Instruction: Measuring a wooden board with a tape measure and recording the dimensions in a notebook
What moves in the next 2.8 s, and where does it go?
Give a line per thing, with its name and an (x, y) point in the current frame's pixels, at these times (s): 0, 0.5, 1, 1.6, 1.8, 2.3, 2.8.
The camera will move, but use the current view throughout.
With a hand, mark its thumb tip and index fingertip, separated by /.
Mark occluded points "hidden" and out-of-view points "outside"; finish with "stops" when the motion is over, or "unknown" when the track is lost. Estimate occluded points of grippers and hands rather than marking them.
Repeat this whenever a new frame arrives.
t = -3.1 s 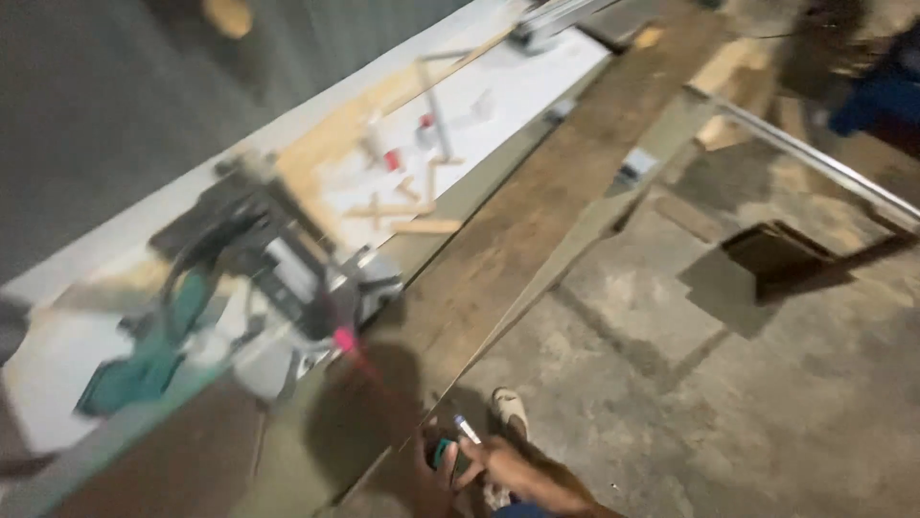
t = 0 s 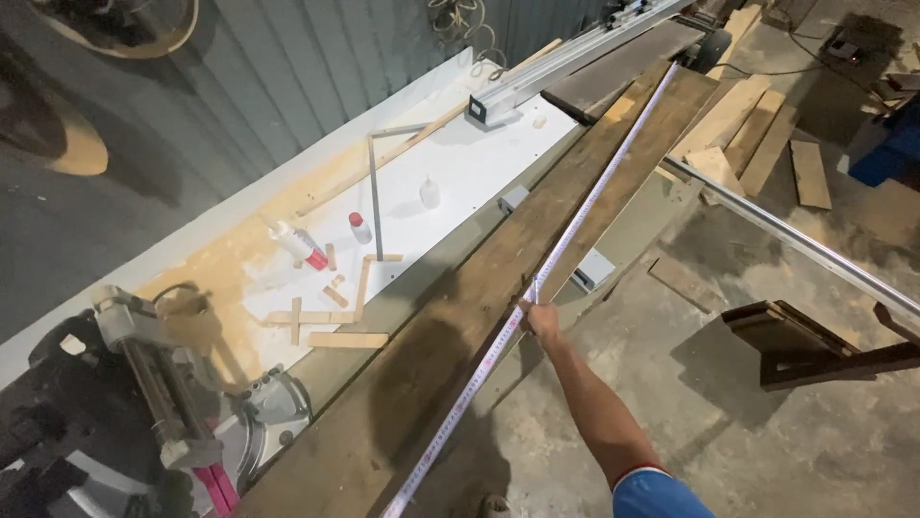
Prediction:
blue and silver pen: (535, 292) (529, 364) outside outside outside outside (382, 364)
right hand: (519, 303)/(520, 314) (514, 375)/(513, 385) (560, 491)/(527, 505) outside outside outside (369, 371)/(368, 368)

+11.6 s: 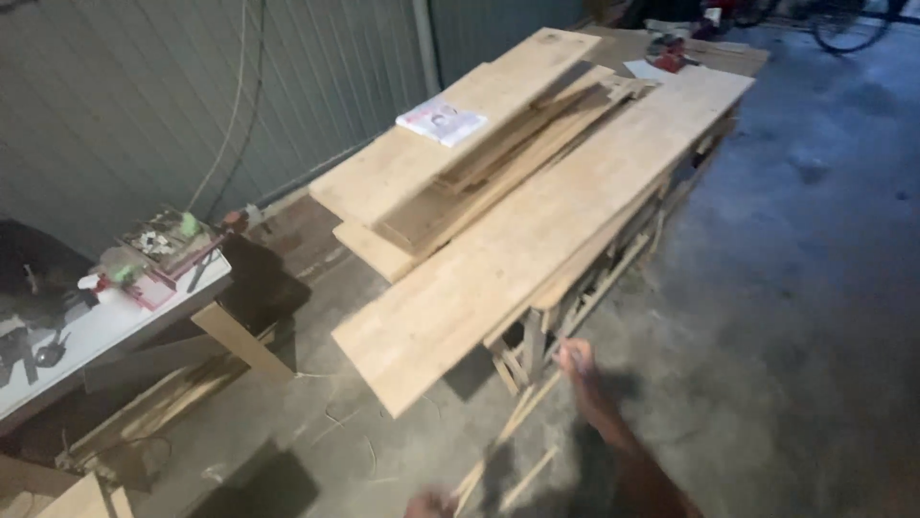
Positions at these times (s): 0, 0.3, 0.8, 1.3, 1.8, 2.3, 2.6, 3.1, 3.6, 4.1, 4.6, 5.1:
green and black tape measure: hidden (428, 234) (401, 153) (394, 155) stops
blue and silver pen: (569, 355) (521, 190) (481, 122) (478, 111) (480, 103) (464, 95) (502, 76) (598, 124) (543, 228) (549, 235) (558, 227) (556, 233)
notebook with illustrated cover: (441, 121) (441, 121) (441, 121) (441, 121) (444, 135) (437, 117) (456, 92) (533, 136) (517, 238) (512, 260) (513, 247) (513, 249)
left hand: (446, 452)/(444, 452) (426, 225)/(417, 226) (393, 150)/(383, 147) (407, 119)/(402, 125) (381, 112)/(395, 121) (363, 117)/(389, 120) (380, 85)/(409, 86) (506, 151)/(501, 156) (494, 237)/(497, 247) (502, 276)/(483, 274) (555, 260)/(536, 246) (553, 265)/(529, 255)
right hand: (565, 351)/(566, 346) (508, 187)/(514, 179) (475, 122)/(475, 112) (471, 104)/(474, 102) (470, 96)/(473, 98) (453, 96)/(455, 90) (482, 86)/(485, 78) (570, 127)/(585, 125) (537, 228)/(531, 230) (544, 234)/(542, 232) (552, 230)/(551, 229) (548, 231)/(553, 232)

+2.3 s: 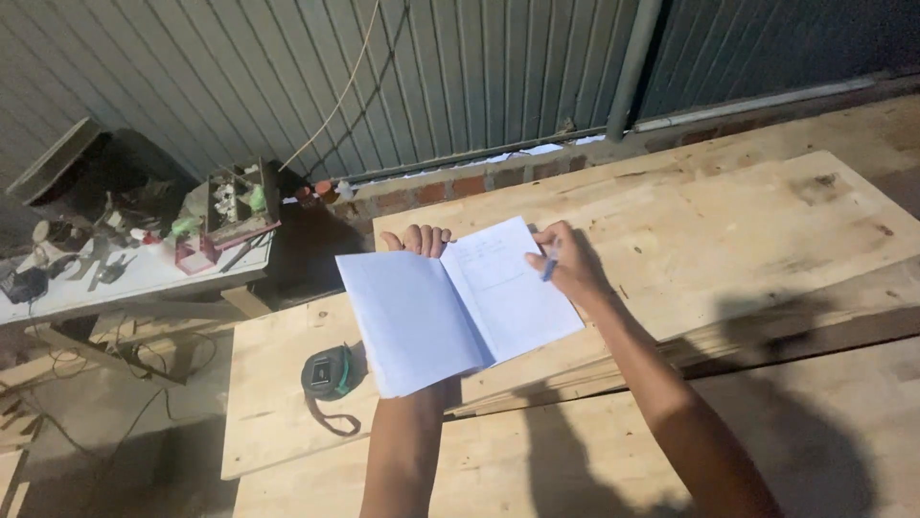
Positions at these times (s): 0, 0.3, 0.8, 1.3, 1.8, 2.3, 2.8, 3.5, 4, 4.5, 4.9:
blue and silver pen: (551, 262) (612, 296) outside (581, 505) (598, 498) (609, 517) (603, 517) stops
notebook with illustrated cover: (463, 305) (473, 328) (592, 463) (521, 510) (516, 502) (514, 507) (513, 507) (514, 512) outside (511, 513) (510, 509)
left hand: (379, 232)/(415, 251) (375, 236)/(422, 255) (503, 488)/(503, 467) (476, 503)/(474, 517) outside outside outside outside outside/(488, 511) outside outside
right hand: (526, 260)/(542, 244) (560, 298)/(581, 279) (685, 496)/(724, 516) (574, 495)/(563, 490) (592, 490)/(591, 483) (595, 516)/(598, 509) (593, 506)/(600, 512) (592, 516)/(591, 503) stops

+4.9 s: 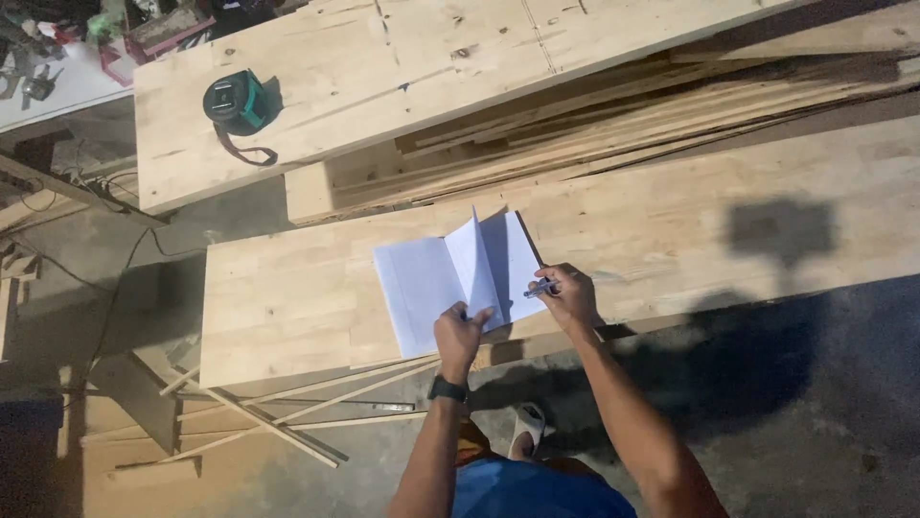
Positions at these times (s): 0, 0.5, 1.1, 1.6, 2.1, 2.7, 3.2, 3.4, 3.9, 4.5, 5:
blue and silver pen: (542, 288) (549, 288) (542, 271) (545, 271) (561, 293) stops
left hand: (490, 312)/(473, 323) (523, 309)/(521, 299) (521, 265)/(516, 274) (517, 273)/(513, 274) (409, 314)/(411, 317) (408, 338)/(385, 321) (434, 317)/(429, 292) (509, 333)/(491, 284) (509, 332)/(482, 288) (504, 329)/(484, 295) (505, 330)/(485, 296)
right hand: (529, 287)/(535, 274) (531, 295)/(528, 271) (521, 296)/(526, 276) (522, 284)/(529, 287) (531, 274)/(540, 285) (547, 274)/(538, 267) stops

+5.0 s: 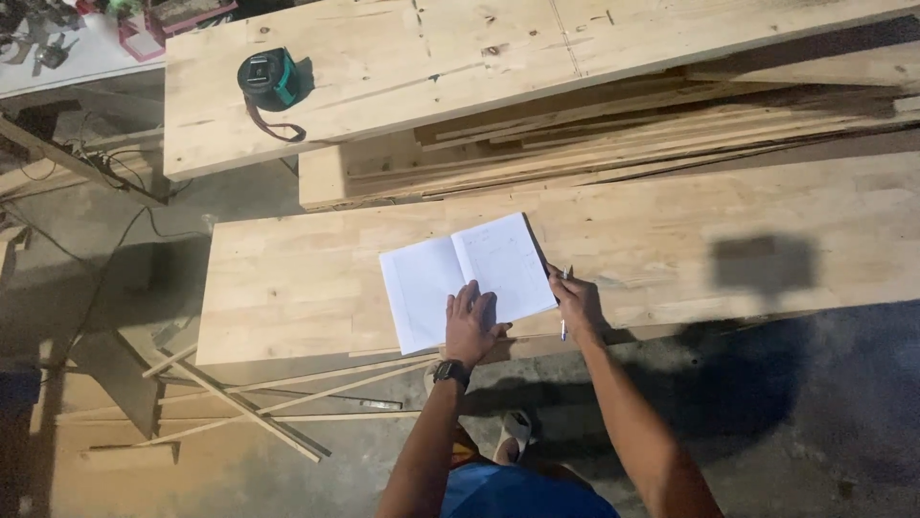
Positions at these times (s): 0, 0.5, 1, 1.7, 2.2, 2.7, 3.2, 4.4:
left hand: (508, 329)/(490, 294) (507, 328)/(489, 298) (505, 326)/(494, 304) (499, 323)/(483, 292) (501, 323)/(482, 291) (500, 320)/(481, 291) (499, 317)/(481, 291) (497, 310)/(480, 286)
right hand: (550, 277)/(547, 273) (553, 279)/(547, 273) (553, 279)/(545, 271) (545, 275)/(542, 274) (545, 279)/(545, 264) (544, 281)/(543, 264) (546, 281)/(546, 262) (543, 304)/(554, 263)

